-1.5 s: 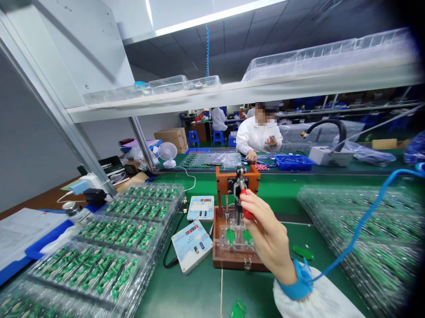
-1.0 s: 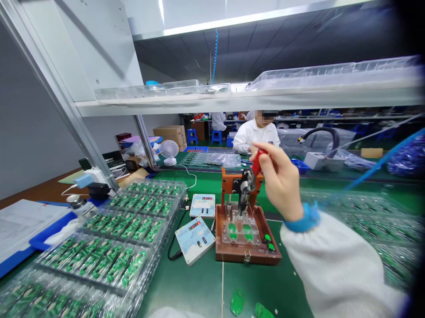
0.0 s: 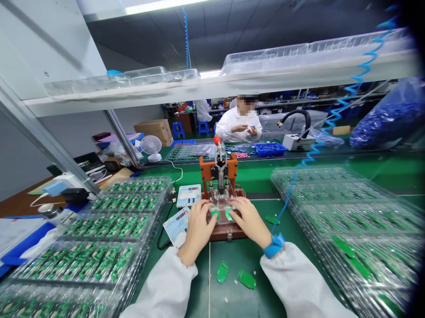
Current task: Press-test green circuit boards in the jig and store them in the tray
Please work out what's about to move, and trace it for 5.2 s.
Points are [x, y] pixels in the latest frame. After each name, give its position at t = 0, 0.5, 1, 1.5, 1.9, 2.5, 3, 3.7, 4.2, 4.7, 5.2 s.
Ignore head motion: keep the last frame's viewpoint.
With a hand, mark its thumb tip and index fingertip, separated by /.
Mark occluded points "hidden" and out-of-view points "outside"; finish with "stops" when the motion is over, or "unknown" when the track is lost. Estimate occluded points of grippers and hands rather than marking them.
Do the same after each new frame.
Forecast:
red jig lever handle: [218, 141] [218, 141] [218, 141] [218, 141] [218, 141] [218, 141] [218, 141] [218, 141] [218, 141] [218, 132] [224, 179]
green circuit board: [228, 215] [257, 254] [329, 218] [322, 216] stops
green circuit board: [222, 272] [222, 272] [222, 272] [222, 272] [222, 272] [223, 271] [214, 216] stops
green circuit board: [246, 279] [246, 279] [246, 279] [246, 279] [246, 279] [249, 281] [236, 217] [231, 214] stops
left hand: [214, 213]/[215, 207] [238, 247]/[237, 249] [240, 252]/[242, 257] [238, 251]/[240, 256] [228, 251]/[233, 252] [221, 281]/[229, 279] [215, 225]/[216, 220] [218, 220]/[219, 217] [241, 257]/[244, 249] [245, 263]/[247, 254] [246, 263]/[248, 254]
right hand: [232, 211]/[229, 207] [256, 252]/[254, 249] [331, 212]/[330, 211] [317, 206]/[315, 201] [306, 268]/[297, 256] [259, 289]/[238, 277] [237, 227]/[234, 216] [232, 220]/[228, 212] [245, 189]/[240, 186] [216, 121]/[211, 127] [231, 191]/[218, 182]

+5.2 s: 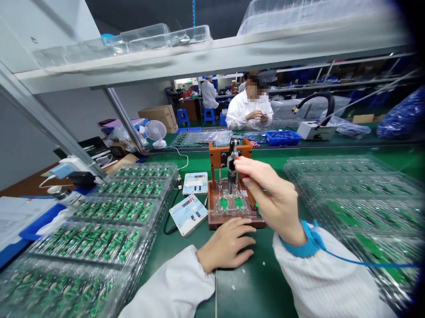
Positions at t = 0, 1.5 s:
left hand: [254, 254]/[256, 245] [198, 219]/[200, 190]
right hand: [247, 179]/[233, 168] [245, 185]/[241, 176]

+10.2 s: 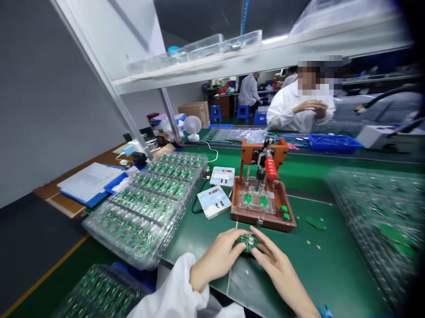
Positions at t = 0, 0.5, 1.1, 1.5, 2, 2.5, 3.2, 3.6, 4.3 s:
red jig lever handle: [271, 168] [271, 168] [271, 168] [271, 168] [271, 168] [285, 138] [269, 120] stops
green circuit board: [244, 242] [250, 250] [250, 247] [250, 244] hidden hidden [249, 236] stops
green circuit board: [252, 243] [261, 253] [270, 244] [270, 261] [268, 250] stops
left hand: [246, 246]/[255, 237] [258, 253]/[262, 238] [250, 240]/[259, 230] [261, 251]/[262, 237] [255, 231]/[247, 239] [257, 231]/[245, 238] [245, 199]/[245, 191] [244, 197]/[244, 194] [252, 216]/[256, 219]
right hand: [254, 247]/[250, 228] [264, 252]/[258, 245] [276, 253]/[262, 245] [265, 262]/[261, 250] [274, 184]/[278, 161] [285, 138]/[275, 125] [281, 188]/[277, 184] [272, 200]/[270, 196] unknown

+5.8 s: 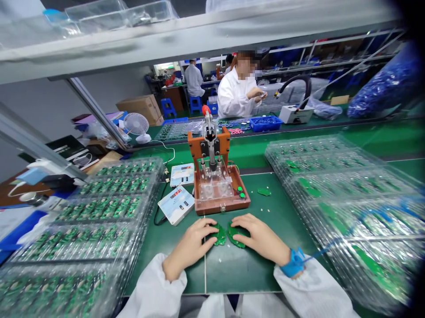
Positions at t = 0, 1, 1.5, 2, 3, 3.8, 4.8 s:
red jig lever handle: [207, 110] [207, 110] [207, 110] [207, 110] [211, 156] stops
green circuit board: [219, 232] [209, 192] stops
green circuit board: [234, 232] [223, 189] stops
left hand: [215, 238]/[221, 233] [209, 197]/[211, 193] [210, 202]/[211, 193] [225, 227]/[230, 218] [225, 225]/[230, 220] [187, 203]/[186, 181] [182, 211]/[181, 181]
right hand: [234, 237]/[230, 229] [223, 194]/[220, 187] [225, 194]/[222, 189] [216, 98]/[212, 101] [217, 174]/[205, 166] [220, 173]/[210, 164] [220, 172]/[210, 164]

